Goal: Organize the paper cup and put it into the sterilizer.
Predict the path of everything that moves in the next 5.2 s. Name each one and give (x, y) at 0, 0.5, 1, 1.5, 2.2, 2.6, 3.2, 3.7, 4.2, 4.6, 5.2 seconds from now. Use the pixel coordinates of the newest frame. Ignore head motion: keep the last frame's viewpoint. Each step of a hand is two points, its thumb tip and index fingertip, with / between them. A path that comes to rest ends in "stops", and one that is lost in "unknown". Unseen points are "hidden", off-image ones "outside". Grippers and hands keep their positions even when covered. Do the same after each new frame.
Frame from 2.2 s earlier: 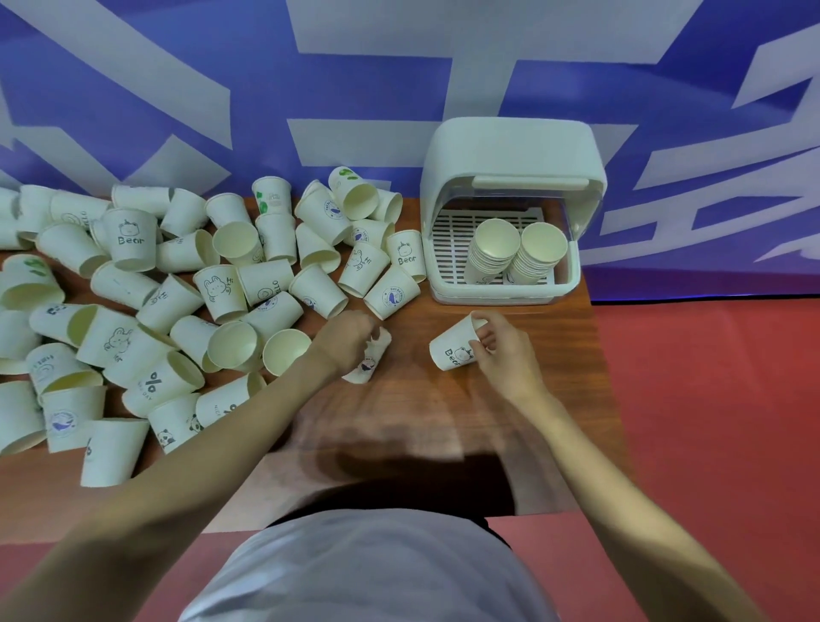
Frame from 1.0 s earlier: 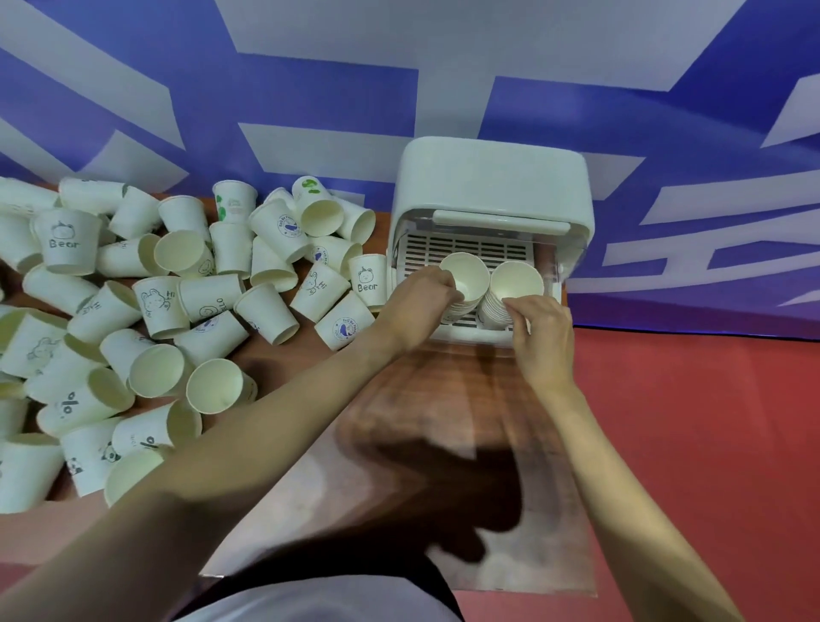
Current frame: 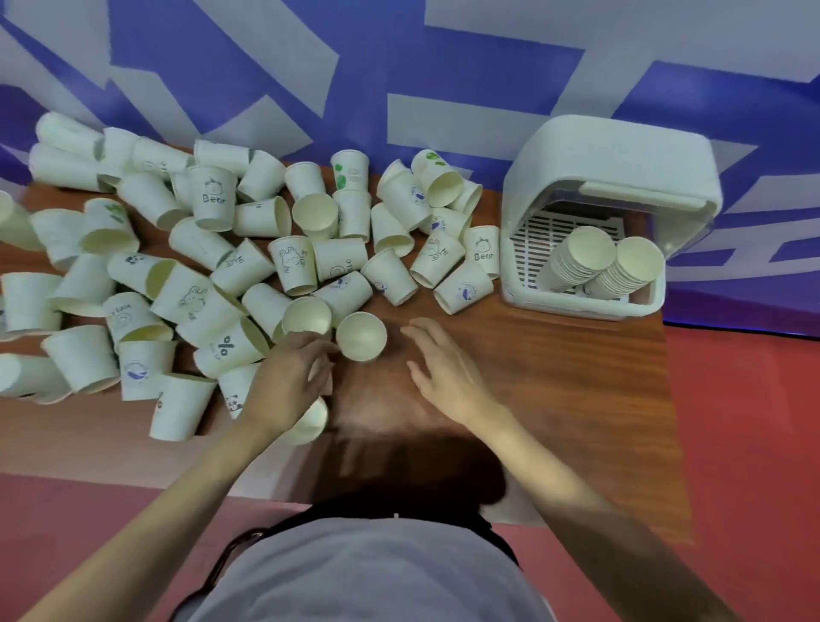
paper cup with percent sign: (307, 377) (308, 380) (308, 380) (397, 352) (629, 218) (631, 224) (593, 251) stops
white paper cup: (361, 337) (365, 337) (390, 339) (485, 327) (698, 240) (663, 249) (642, 257) (644, 254) (644, 254) (644, 254) hidden
paper cup with blue logo: (405, 199) (405, 199) (405, 199) (405, 199) (405, 199) (405, 199) (405, 199) (414, 208) (423, 217) (427, 235) (564, 221)
paper cup with blue logo: (463, 287) (463, 287) (463, 287) (463, 287) (463, 287) (463, 287) (463, 287) (463, 287) (460, 285) (452, 301) (638, 268)
left hand: (330, 365)/(334, 354) (297, 371)/(325, 360) (309, 357)/(329, 359) (395, 341)/(403, 343) (618, 239)/(605, 244) (610, 251)/(615, 247) (572, 267)/(582, 267) (436, 209)/(431, 197) (410, 209)/(404, 194) (407, 226)/(406, 222) (553, 229)/(551, 229)
right hand: (410, 359)/(405, 325) (377, 383)/(366, 364) (407, 373)/(399, 364) (499, 354)/(495, 347) (688, 270)/(687, 255) (655, 280)/(650, 263) (640, 289)/(632, 278) (531, 282)/(529, 260) (477, 282)/(483, 258) (480, 299)/(478, 284) (658, 276)/(656, 263)

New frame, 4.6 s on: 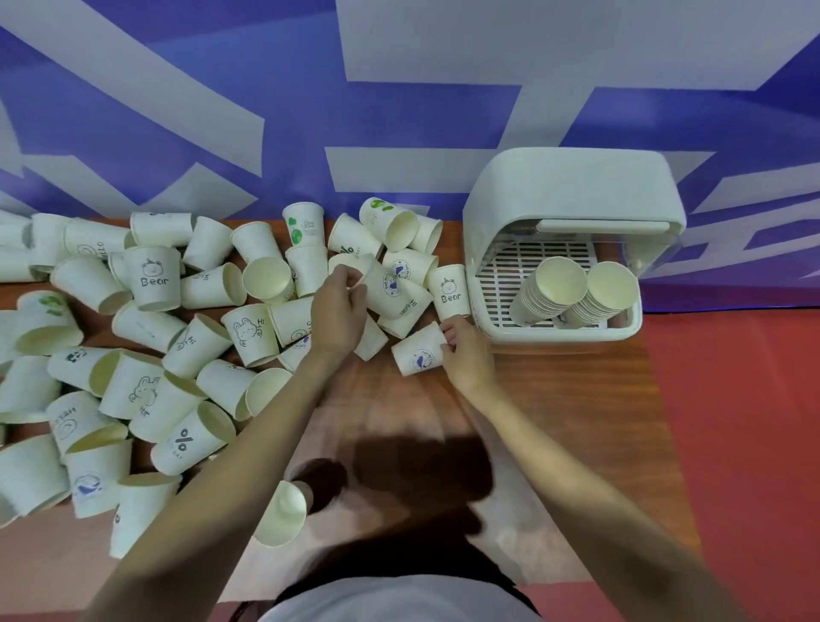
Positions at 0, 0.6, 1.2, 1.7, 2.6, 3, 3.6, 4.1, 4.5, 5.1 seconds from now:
paper cup with blue logo: (382, 290) (517, 272) (575, 271) (557, 281) (561, 280) (561, 280) (561, 280) hidden hidden hidden
paper cup with blue logo: (420, 350) (603, 308) (637, 275) (610, 282) (613, 285) (613, 285) (613, 285) hidden hidden hidden
paper cup with rabbit print: (407, 310) (407, 310) (407, 310) (407, 310) (410, 311) (400, 313) (438, 304) (602, 254) (583, 274) (566, 278)
paper cup with bear print: (448, 291) (448, 291) (448, 291) (448, 291) (433, 285) (436, 311) (510, 307) (674, 263) (643, 276) (615, 280)
left hand: (358, 286)/(357, 281) (505, 287)/(504, 285) (561, 298)/(564, 292) (539, 306)/(545, 301) (406, 314)/(410, 280) (393, 307)/(393, 288) (425, 316)/(421, 312) (580, 278)/(574, 274) (560, 297)/(555, 293) (552, 300)/(549, 301)
right hand: (448, 347)/(444, 330) (624, 318)/(621, 304) (636, 299)/(627, 291) (613, 308)/(598, 306) (454, 298)/(439, 273) (454, 310)/(432, 269) (536, 319)/(529, 308) (681, 293)/(678, 282) (639, 307)/(636, 295) (614, 306)/(606, 309)

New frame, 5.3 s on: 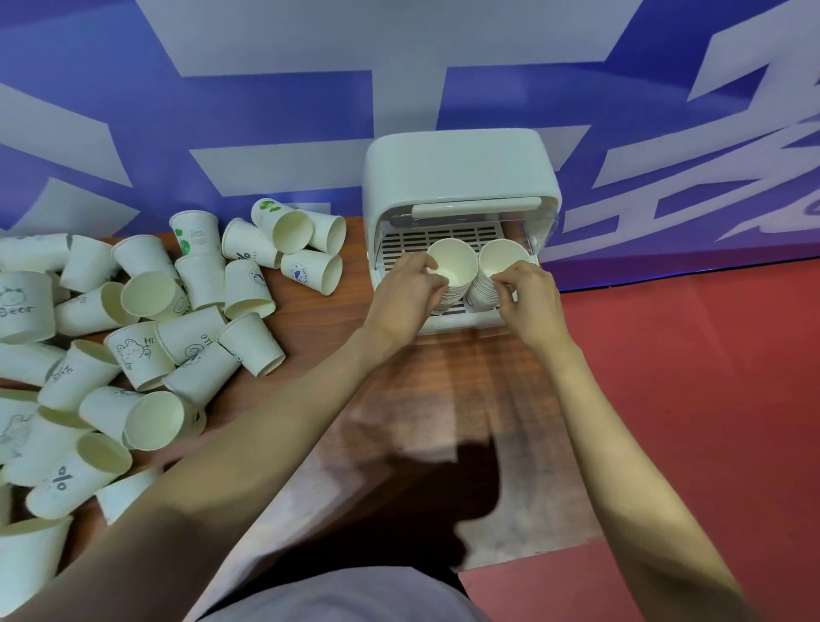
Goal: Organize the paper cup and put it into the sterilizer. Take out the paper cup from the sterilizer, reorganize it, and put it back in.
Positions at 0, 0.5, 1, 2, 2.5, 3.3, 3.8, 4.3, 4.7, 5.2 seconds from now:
white paper cup: (252, 344) (250, 343) (247, 342) (309, 293) (469, 237) (457, 263) hidden hidden hidden hidden
paper cup with blue logo: (311, 271) (311, 271) (307, 268) (425, 255) (533, 238) (505, 261) hidden hidden hidden hidden
stack of paper cups: (450, 280) (450, 280) (450, 280) (450, 280) (450, 280) (450, 280) (447, 269) (453, 242) stops
stack of paper cups: (493, 278) (493, 278) (493, 278) (493, 278) (493, 278) (493, 278) (498, 270) (502, 240) (497, 237) (497, 236)
left hand: (439, 289)/(442, 285) (261, 328)/(258, 305) (242, 329)/(230, 310) (305, 306)/(310, 297) (448, 267)/(456, 259) (435, 290)/(445, 272) (462, 302)/(430, 276) (467, 262)/(434, 245) (463, 248)/(442, 239) (458, 261)/(426, 242)
right hand: (502, 287)/(494, 286) (356, 313)/(349, 285) (310, 280)/(326, 275) (455, 280)/(448, 269) (547, 273)/(538, 258) (516, 285)/(508, 270) (473, 296)/(515, 262) (474, 248)/(515, 230) (473, 241)/(507, 228) (472, 254)/(520, 230)

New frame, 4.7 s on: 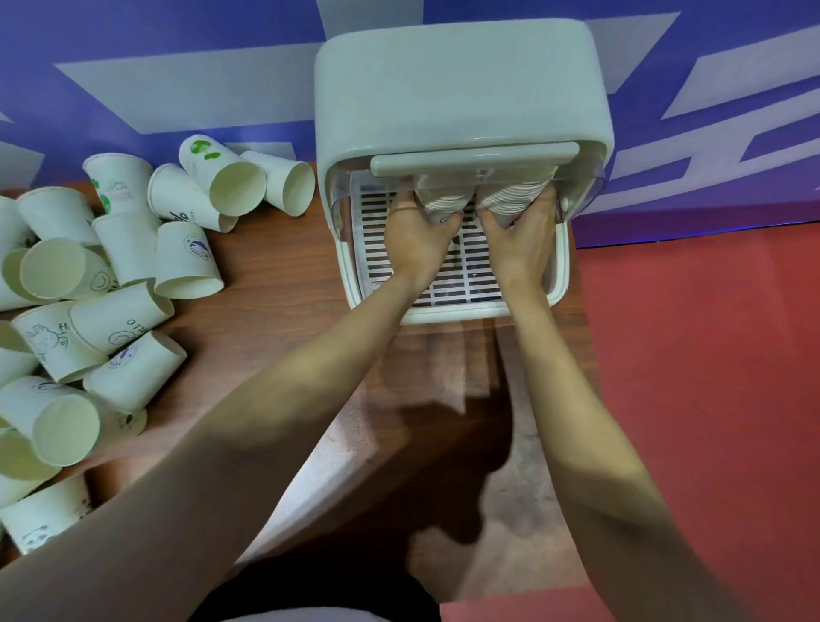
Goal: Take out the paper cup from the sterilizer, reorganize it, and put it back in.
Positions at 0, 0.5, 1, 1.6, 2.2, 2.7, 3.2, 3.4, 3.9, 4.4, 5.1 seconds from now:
paper cup with panda print: (46, 514) (46, 514) (46, 514) (46, 514) (60, 547) (176, 474) (376, 254) (407, 258) (416, 269) (411, 274) (411, 274)
paper cup with blue logo: (84, 573) (84, 573) (84, 573) (84, 573) (111, 545) (282, 438) (492, 267) (484, 260) (477, 272) (471, 279) (471, 279)
paper cup with blue logo: (135, 371) (135, 371) (135, 371) (135, 371) (135, 371) (135, 371) (135, 371) (135, 371) (135, 371) (135, 371) (134, 351)
left hand: (463, 212)/(435, 198) (455, 230)/(413, 202) (232, 373)/(214, 328) (6, 533)/outside (20, 541)/(33, 517) (142, 493)/(155, 475) (349, 298)/(354, 293) (385, 281)/(388, 276) (395, 296)/(401, 282) (174, 413)/(173, 374) (46, 484)/(61, 468)
right hand: (478, 202)/(529, 183) (474, 222)/(545, 188) (338, 353)/(360, 294) (101, 582)/(76, 560) (139, 567)/(137, 561) (304, 463)/(300, 449) (493, 306)/(493, 300) (480, 291)/(482, 289) (475, 309)/(478, 288) (280, 393)/(285, 342) (126, 408)/(71, 377)

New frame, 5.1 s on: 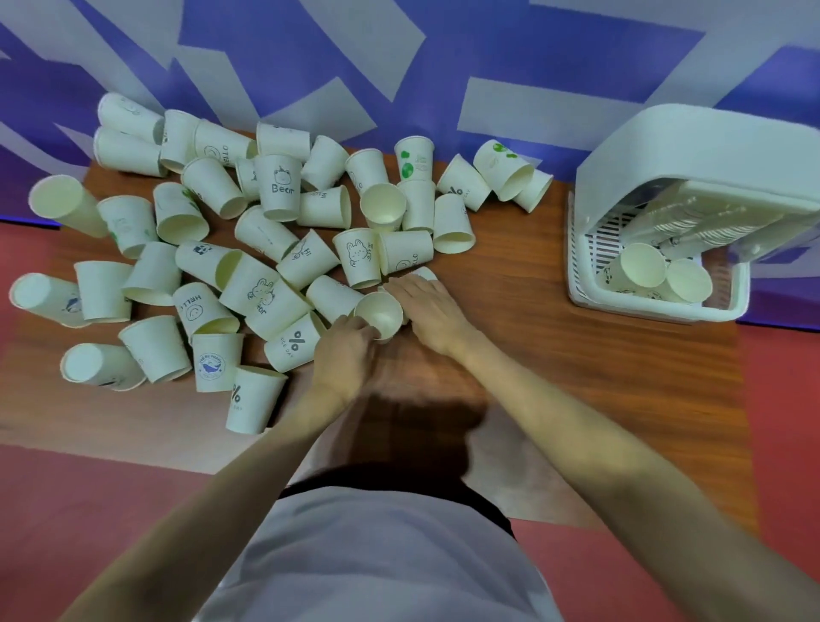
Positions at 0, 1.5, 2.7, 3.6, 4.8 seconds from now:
white paper cup: (378, 315) (678, 235) (640, 265) (640, 265) hidden
paper cup with blue logo: (420, 276) (749, 258) (694, 277) stops
white paper cup: (333, 299) (333, 299) (333, 299) (346, 295) (533, 287)
paper cup with hello print: (405, 250) (405, 250) (405, 250) (390, 251) (646, 265)
left hand: (366, 348)/(371, 342) (650, 251)/(657, 248) (509, 303)/(511, 269) (347, 316)/(341, 299) (521, 270)/(523, 273)
right hand: (417, 313)/(387, 280) (757, 283)/(757, 282) (580, 305)/(592, 281) (406, 274)/(391, 240) (643, 298)/(651, 295)

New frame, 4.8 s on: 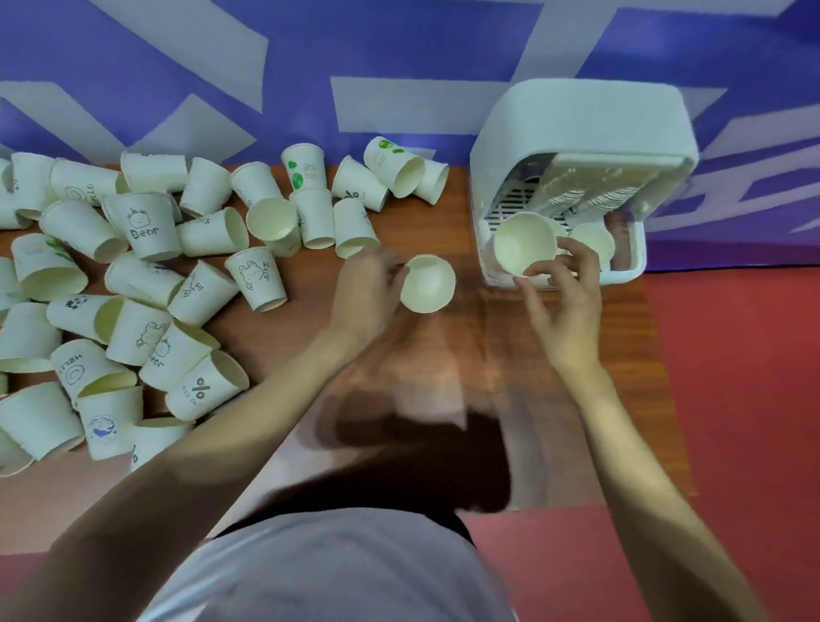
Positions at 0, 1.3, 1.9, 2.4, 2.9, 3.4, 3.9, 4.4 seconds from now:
white paper cup: (427, 283) (540, 233) (541, 233) (541, 233) (541, 233) (541, 233) hidden hidden
paper cup with hello print: (525, 244) (593, 240) (592, 242) (592, 242) (592, 242) (592, 242) hidden hidden
white paper cup with blue print: (354, 228) (354, 228) (354, 228) (350, 227) (354, 231) (431, 244) (562, 214) (544, 229)
paper cup with green leaves: (393, 167) (393, 167) (393, 167) (387, 159) (402, 146) (513, 234) (639, 221) (604, 236)
left hand: (404, 270)/(409, 272) (527, 228)/(520, 226) (350, 255)/(346, 243) (335, 238)/(325, 251) (326, 217)/(325, 226) (409, 230)/(405, 238) (547, 192)/(540, 208) (530, 215)/(516, 232)
right hand: (525, 278)/(532, 273) (588, 262)/(601, 251) (438, 265)/(442, 241) (383, 177)/(399, 179) (406, 161)/(403, 170) (527, 263)/(524, 264) (641, 250)/(640, 235) (607, 268)/(597, 250)

